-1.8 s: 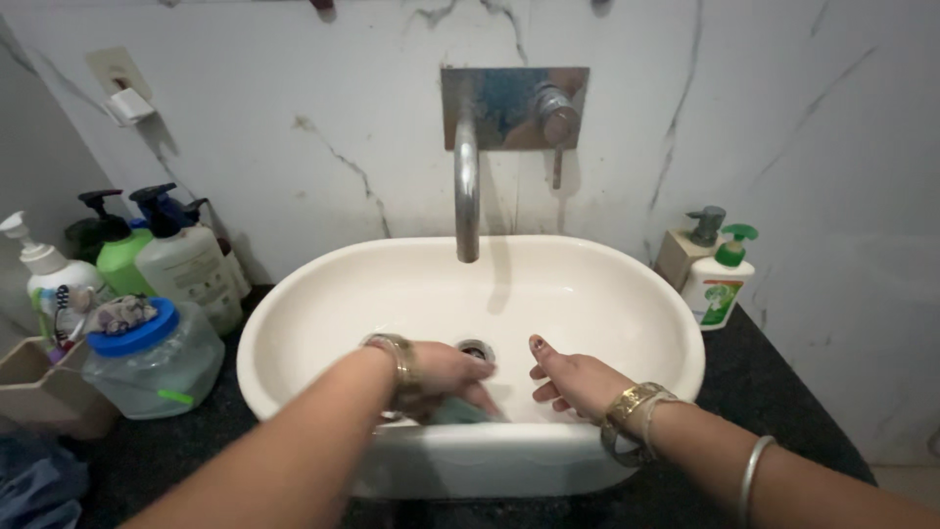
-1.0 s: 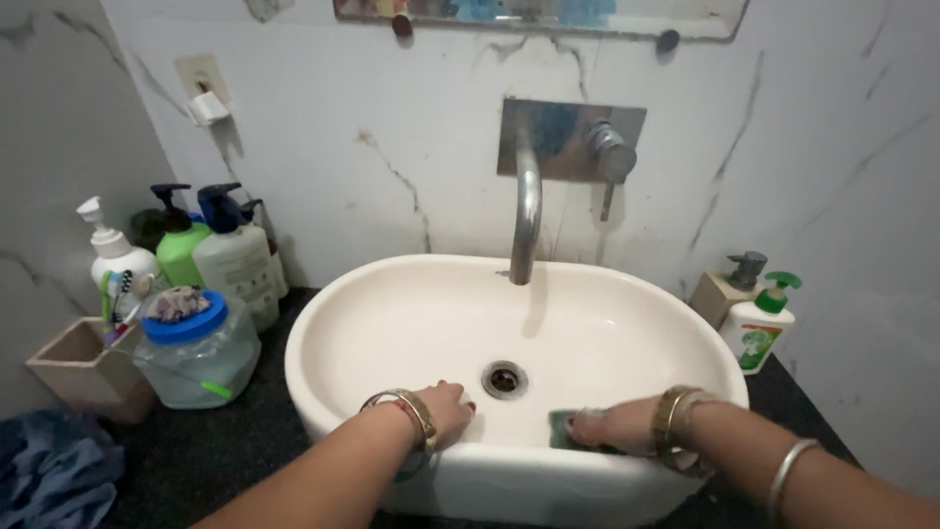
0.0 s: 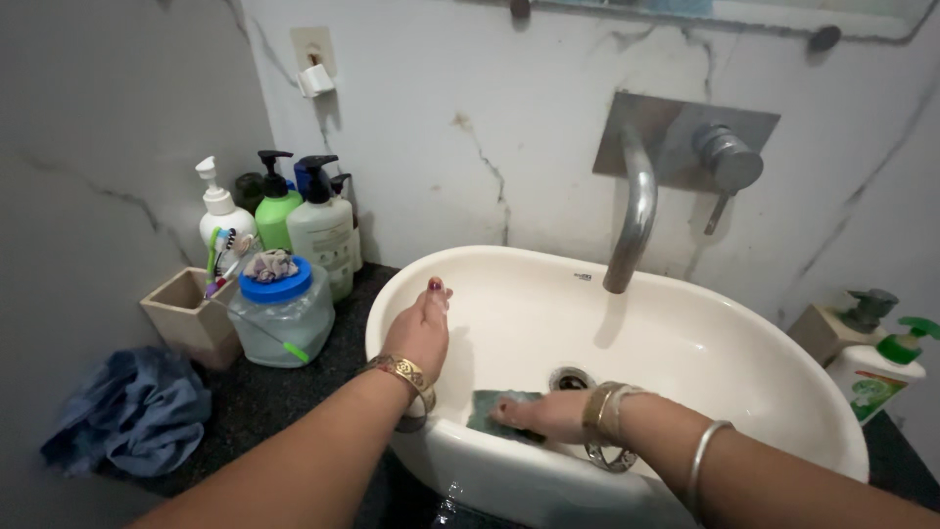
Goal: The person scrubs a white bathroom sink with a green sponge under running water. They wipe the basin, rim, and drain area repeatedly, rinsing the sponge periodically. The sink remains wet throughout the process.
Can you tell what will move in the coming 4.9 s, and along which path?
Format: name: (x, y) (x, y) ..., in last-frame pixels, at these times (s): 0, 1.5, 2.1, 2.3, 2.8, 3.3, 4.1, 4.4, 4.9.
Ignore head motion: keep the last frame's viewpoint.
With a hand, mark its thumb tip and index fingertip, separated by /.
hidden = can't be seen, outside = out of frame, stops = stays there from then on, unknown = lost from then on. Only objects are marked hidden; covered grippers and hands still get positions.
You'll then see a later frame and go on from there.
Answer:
green scouring sponge: (502, 413) (481, 282) (467, 364) (480, 332) (471, 380) (605, 398) (608, 375) (581, 375) (551, 374)
left hand: (436, 284)/(450, 296) (410, 271)/(406, 260) (432, 274)/(433, 283) (437, 277)/(437, 290) (447, 280)/(443, 292) (506, 362)/(492, 335) (497, 411)/(487, 365) (497, 408)/(485, 365) unknown
right hand: (506, 414)/(518, 442) (461, 305)/(469, 281) (458, 407)/(448, 394) (473, 379)/(451, 346) (468, 426)/(443, 412) (636, 450)/(580, 413) (586, 410)/(564, 403) (591, 427)/(563, 385) (541, 413)/(536, 364)

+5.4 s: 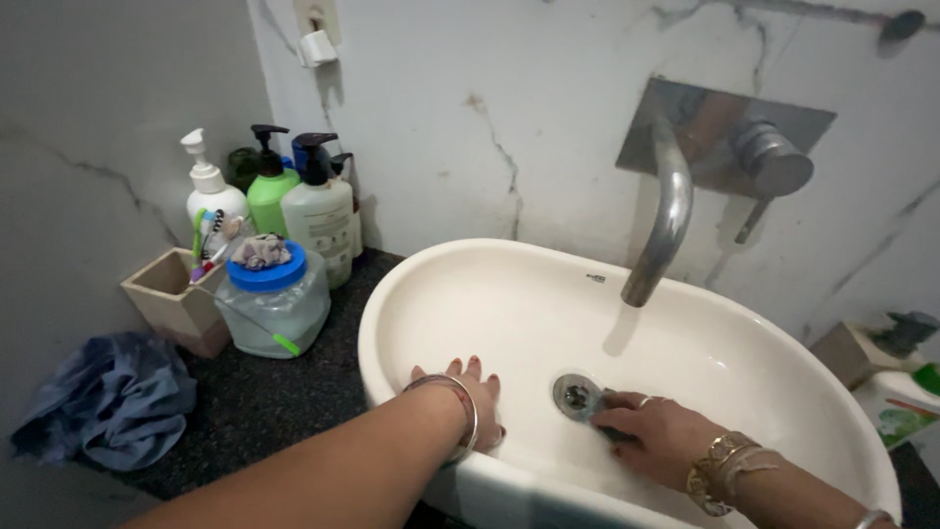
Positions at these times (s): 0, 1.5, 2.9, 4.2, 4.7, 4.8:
green scouring sponge: (609, 416) (572, 377) (631, 434) (643, 408) (617, 431) (615, 430)
left hand: (501, 432)/(494, 381) (503, 428)/(495, 401) (510, 429)/(491, 411) (506, 430)/(488, 421) (504, 431)/(493, 416) (504, 430)/(494, 415)
right hand: (619, 454)/(594, 423) (568, 418)/(567, 369) (626, 460)/(636, 401) (625, 408)/(628, 379) (593, 415)/(583, 407) (586, 424)/(585, 412)

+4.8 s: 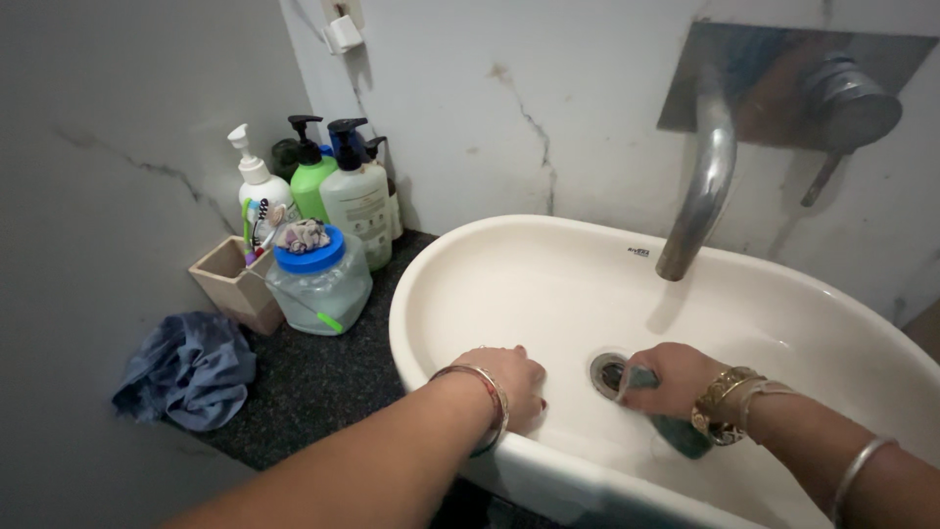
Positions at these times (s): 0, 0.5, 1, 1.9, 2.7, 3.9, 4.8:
green scouring sponge: (661, 411) (624, 401) (627, 396) (658, 408) (642, 411) (614, 386) (652, 361)
left hand: (538, 405)/(530, 391) (539, 410)/(532, 390) (538, 409)/(531, 388) (537, 411)/(530, 388) (538, 407)/(533, 385) (561, 428)/(547, 383) (557, 414)/(548, 381)
right hand: (630, 403)/(630, 392) (597, 381)/(605, 371) (598, 387)/(610, 367) (629, 408)/(625, 391) (619, 396)/(614, 380) (595, 362)/(596, 352) (627, 344)/(630, 331)

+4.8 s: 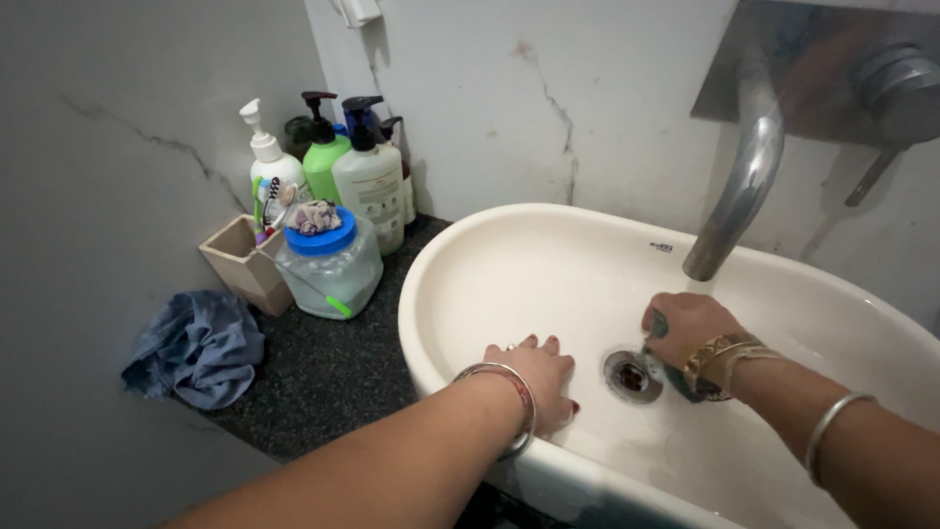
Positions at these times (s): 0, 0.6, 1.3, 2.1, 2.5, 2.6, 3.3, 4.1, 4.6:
green scouring sponge: (673, 360) (634, 357) (690, 387) (653, 394) (639, 374) (633, 378) (658, 392) (635, 375) (639, 383)
right hand: (648, 341)/(651, 328) (624, 344)/(611, 310) (663, 383)/(654, 345) (675, 403)/(634, 378) (638, 375)/(642, 373) (627, 359)/(632, 367) (685, 398)/(662, 394) (658, 373)/(625, 360) (664, 380)/(626, 370)

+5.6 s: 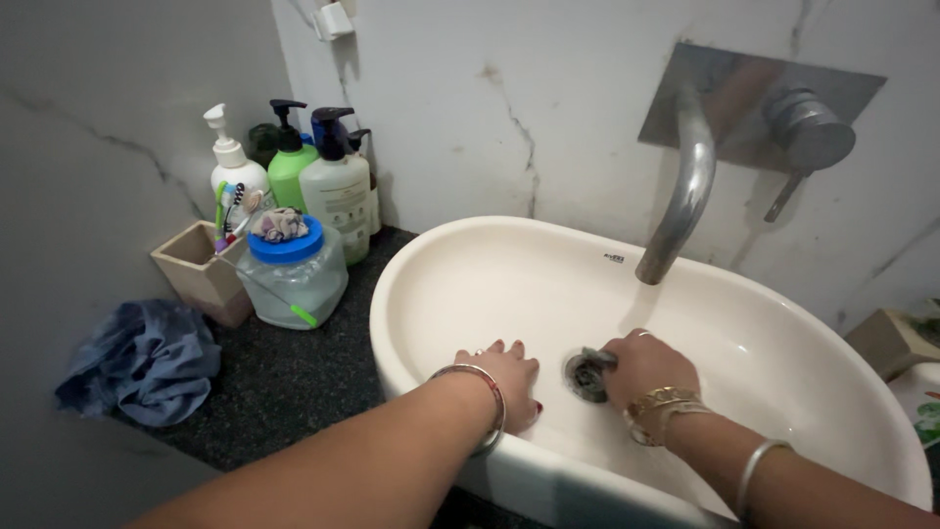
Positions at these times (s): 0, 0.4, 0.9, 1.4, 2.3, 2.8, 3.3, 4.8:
green scouring sponge: (596, 366) (582, 376) (592, 384) (589, 379) (610, 397) (601, 372) (591, 393) (593, 368)
right hand: (615, 365)/(606, 365) (603, 389)/(585, 369) (607, 379)/(587, 377) (610, 396)/(602, 390) (641, 412)/(612, 405) (627, 381)/(625, 383) (617, 412)/(581, 398) (619, 371)/(592, 362)

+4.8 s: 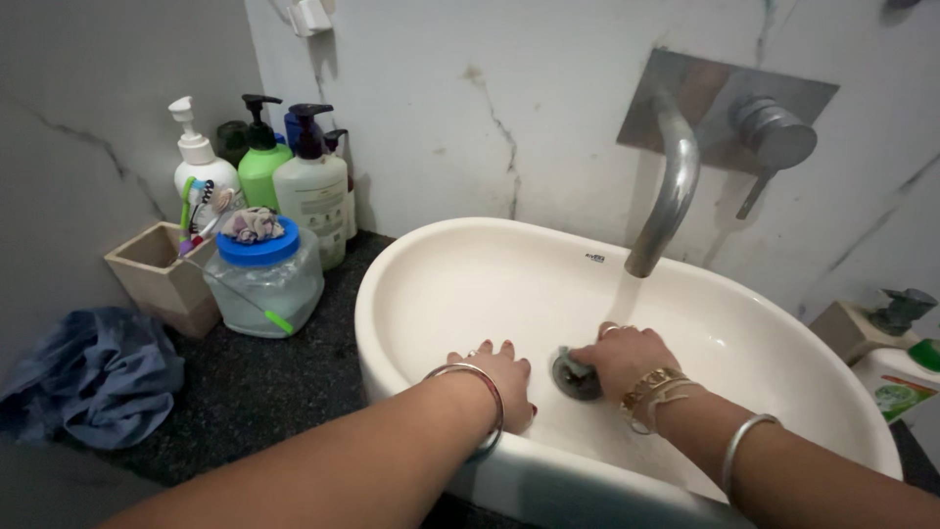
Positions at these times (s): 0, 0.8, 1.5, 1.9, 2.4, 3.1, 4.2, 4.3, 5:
green scouring sponge: (576, 367) (606, 378) (614, 388) (578, 392) (591, 365) (588, 396) (566, 376) (586, 397) (577, 401)
left hand: (529, 413)/(519, 373) (534, 414)/(519, 389) (543, 382)/(513, 384) (540, 381)/(517, 382) (525, 385)/(513, 378) (524, 390)/(507, 384) stops
right hand: (601, 369)/(575, 362) (632, 380)/(604, 375) (668, 403)/(617, 390) (597, 410)/(565, 393) (625, 366)/(586, 361) (599, 409)/(576, 401) (568, 388)/(555, 380) (579, 395)/(559, 392) (560, 386)/(554, 368)

